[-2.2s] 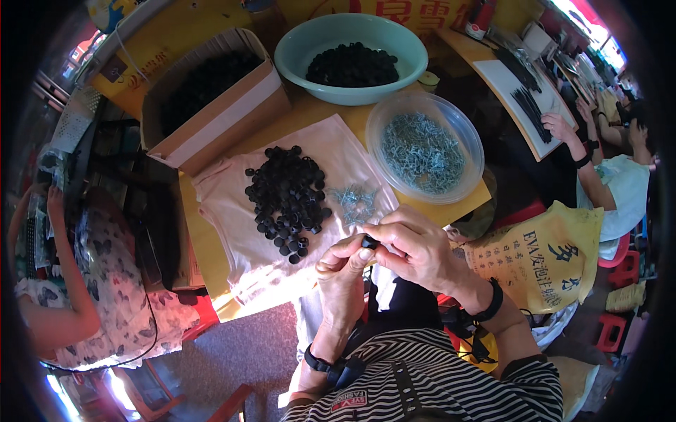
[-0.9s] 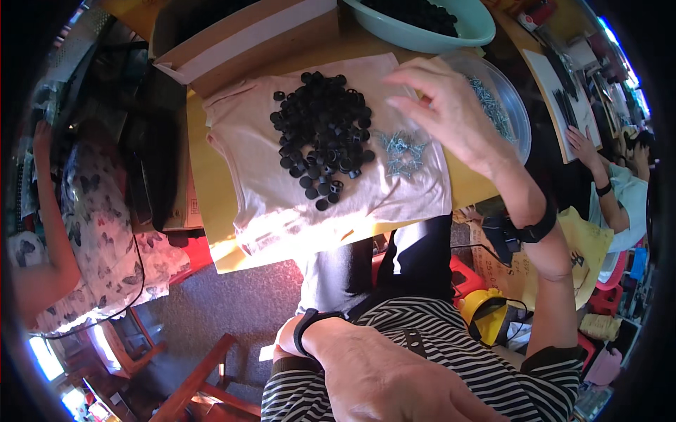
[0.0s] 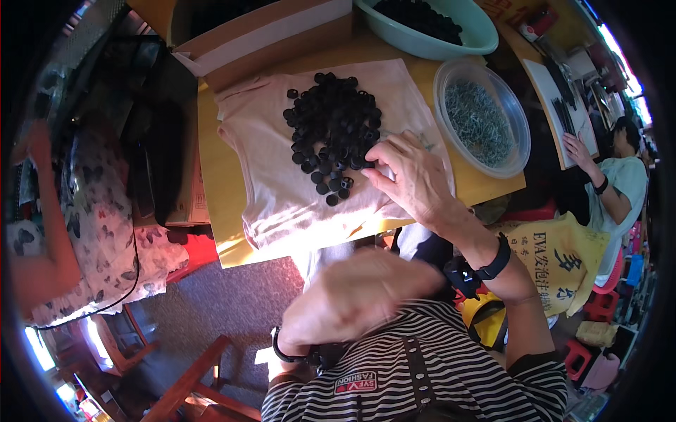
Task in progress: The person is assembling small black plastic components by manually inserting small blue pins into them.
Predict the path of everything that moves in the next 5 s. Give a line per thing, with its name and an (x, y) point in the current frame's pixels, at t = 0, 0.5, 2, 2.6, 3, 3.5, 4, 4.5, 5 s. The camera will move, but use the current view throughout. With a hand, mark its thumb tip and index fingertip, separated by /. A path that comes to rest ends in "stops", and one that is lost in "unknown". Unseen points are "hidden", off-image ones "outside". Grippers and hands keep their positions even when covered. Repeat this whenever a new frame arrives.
small black plastic insert: hidden hidden hidden (382, 197) (417, 189) (421, 195) (423, 194) (416, 202) (457, 178)
left hand: (388, 294)/(400, 278) (334, 209)/(330, 188) (339, 197)/(335, 186) (377, 203)/(371, 184) (385, 206)/(388, 186) (380, 191)/(382, 179) (387, 183)/(388, 177) (392, 200)/(391, 191) (405, 200)/(401, 195)
right hand: (371, 175)/(376, 159) (369, 171)/(371, 160) (351, 171)/(353, 158) (397, 201)/(394, 192) (420, 202)/(419, 186) (425, 201)/(430, 190) (426, 201)/(432, 188) (420, 213)/(420, 192) (469, 192)/(453, 167)

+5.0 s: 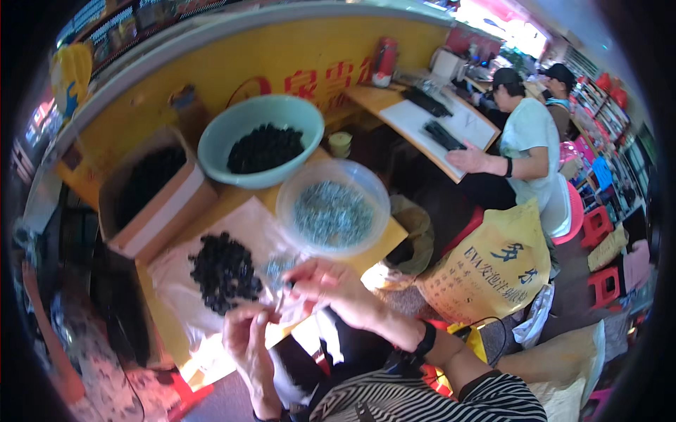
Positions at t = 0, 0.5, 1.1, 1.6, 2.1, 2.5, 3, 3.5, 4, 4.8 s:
small black plastic insert: (289, 284) (310, 297) (293, 309) (288, 317) (293, 328) (302, 326) (301, 306) (295, 309) (298, 314) (300, 317)
small blue pin: hidden (303, 310) (287, 320) (284, 320) (290, 317) (294, 314) (298, 311) (293, 314) (295, 318) (295, 320)
round black plastic cap: hidden hidden hidden hidden (266, 309) (266, 309) (266, 309) (279, 311) (284, 323) (285, 325)
left hand: (262, 313)/(259, 311) (297, 324)/(293, 312) (281, 326)/(271, 320) (282, 328)/(265, 317) (287, 335)/(282, 321) (302, 338)/(294, 328) (271, 323)/(262, 313) (281, 320)/(269, 309) (292, 334)/(278, 317) (289, 336)/(279, 320)
right hand: (301, 290)/(287, 277) (322, 296)/(304, 285) (301, 318)/(290, 301) (297, 324)/(289, 311) (303, 330)/(292, 319) (311, 330)/(303, 321) (306, 309)/(299, 301) (302, 309)/(293, 302) (306, 316)/(296, 303) (309, 322)/(297, 305)

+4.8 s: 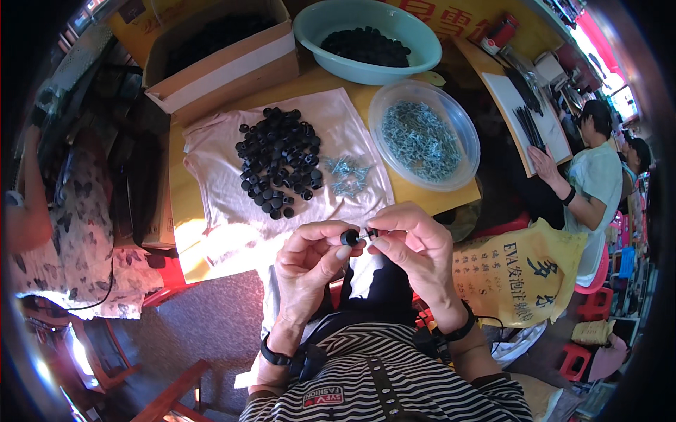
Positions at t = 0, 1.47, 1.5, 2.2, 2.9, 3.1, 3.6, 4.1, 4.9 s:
small black plastic insert: (372, 233) (363, 229) (362, 228) (354, 226) (359, 231) (358, 224) (351, 216) (359, 150) hidden
round black plastic cap: (350, 237) (357, 234) (357, 233) (352, 228) (358, 232) (357, 224) (350, 215) (358, 148) hidden
left hand: (346, 252)/(341, 228) (352, 249)/(349, 227) (353, 249)/(350, 227) (351, 244)/(341, 226) (355, 247)/(347, 231) (353, 238)/(346, 224) (344, 227)/(341, 213) (297, 209)/(305, 198) (286, 227)/(280, 210)
right hand: (379, 243)/(375, 218) (373, 237)/(365, 220) (372, 237)/(364, 219) (361, 242)/(356, 213) (367, 237)/(363, 217) (364, 230)/(361, 207) (357, 223)/(354, 202) (360, 161)/(358, 137) (316, 173)/(315, 161)

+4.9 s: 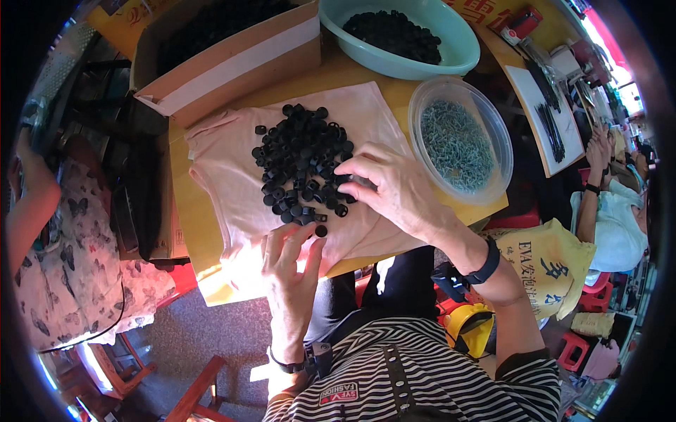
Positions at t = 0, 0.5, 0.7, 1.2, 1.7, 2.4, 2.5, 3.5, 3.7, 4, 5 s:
small black plastic insert: hidden hidden hidden (337, 191) (387, 243) (400, 223) (400, 223) (413, 215) (412, 220) (409, 223) (416, 213)
left hand: (318, 246)/(310, 228) (321, 237)/(317, 224) (323, 234)/(320, 222) (329, 234)/(324, 218) (383, 248)/(377, 233) (369, 199)/(371, 193) (368, 199)/(371, 193) (383, 221)/(385, 213) (389, 226)/(392, 219) (390, 230)/(389, 221) (384, 204)/(379, 194)
right hand: (350, 186)/(349, 172) (342, 183)/(338, 177) (339, 186)/(333, 181) (348, 193)/(345, 184) (396, 254)/(397, 238) (406, 231)/(407, 218) (406, 231)/(407, 218) (423, 219)/(407, 207) (424, 224)/(406, 212) (421, 226)/(404, 214) (421, 220)/(412, 206)

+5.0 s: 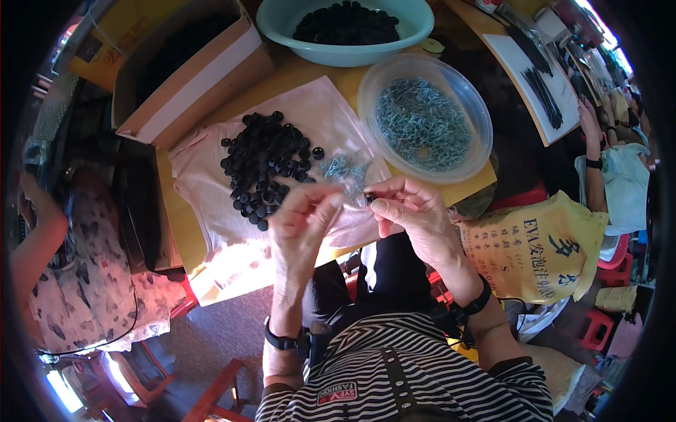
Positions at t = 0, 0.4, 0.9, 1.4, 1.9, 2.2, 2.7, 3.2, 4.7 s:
small black plastic insert: (371, 199) (373, 192) (372, 206) (382, 233) (388, 237) (382, 244) (377, 238) (372, 232) (361, 234)
small blue pin: (365, 200) (367, 194) (364, 208) (375, 236) (383, 241) (372, 249) hidden hidden hidden
round black plastic cap: (318, 153) (317, 151) (352, 204) (356, 245) (359, 252) (358, 251) (365, 244) (362, 239) (359, 237)
left hand: (336, 195)/(333, 186) (319, 159)/(309, 149) (358, 216)/(344, 195) (355, 261)/(347, 233) (359, 269)/(347, 244) (359, 268)/(344, 247) (363, 266)/(346, 245) (362, 260)/(348, 240) (359, 254)/(347, 236)
right hand: (376, 206)/(368, 193) (379, 199)/(374, 187) (383, 218)/(373, 195) (399, 239)/(382, 217) (407, 238)/(386, 222) (396, 251)/(383, 229) (387, 253)/(383, 227) (384, 245)/(380, 220) (369, 248)/(365, 221)

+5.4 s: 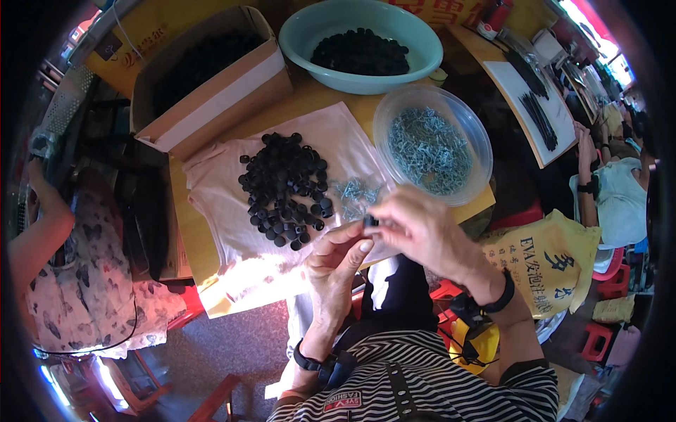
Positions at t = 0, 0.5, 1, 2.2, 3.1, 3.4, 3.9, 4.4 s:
small black plastic insert: hidden hidden hidden hidden (388, 229) (388, 229) (383, 241) (384, 246)
left hand: (364, 248)/(358, 230) (327, 240)/(326, 226) (320, 240)/(322, 225) (317, 232)/(315, 225) (361, 227)/(362, 221) (346, 225)/(342, 217) (358, 253)/(362, 245) (350, 259)/(352, 250)
right hand: (377, 225)/(380, 208) (373, 74)/(376, 62) (316, 156)/(315, 152) (326, 167)/(323, 161) (400, 233)/(396, 228) (398, 233)/(392, 226) (393, 248)/(380, 231) (388, 259)/(385, 236)

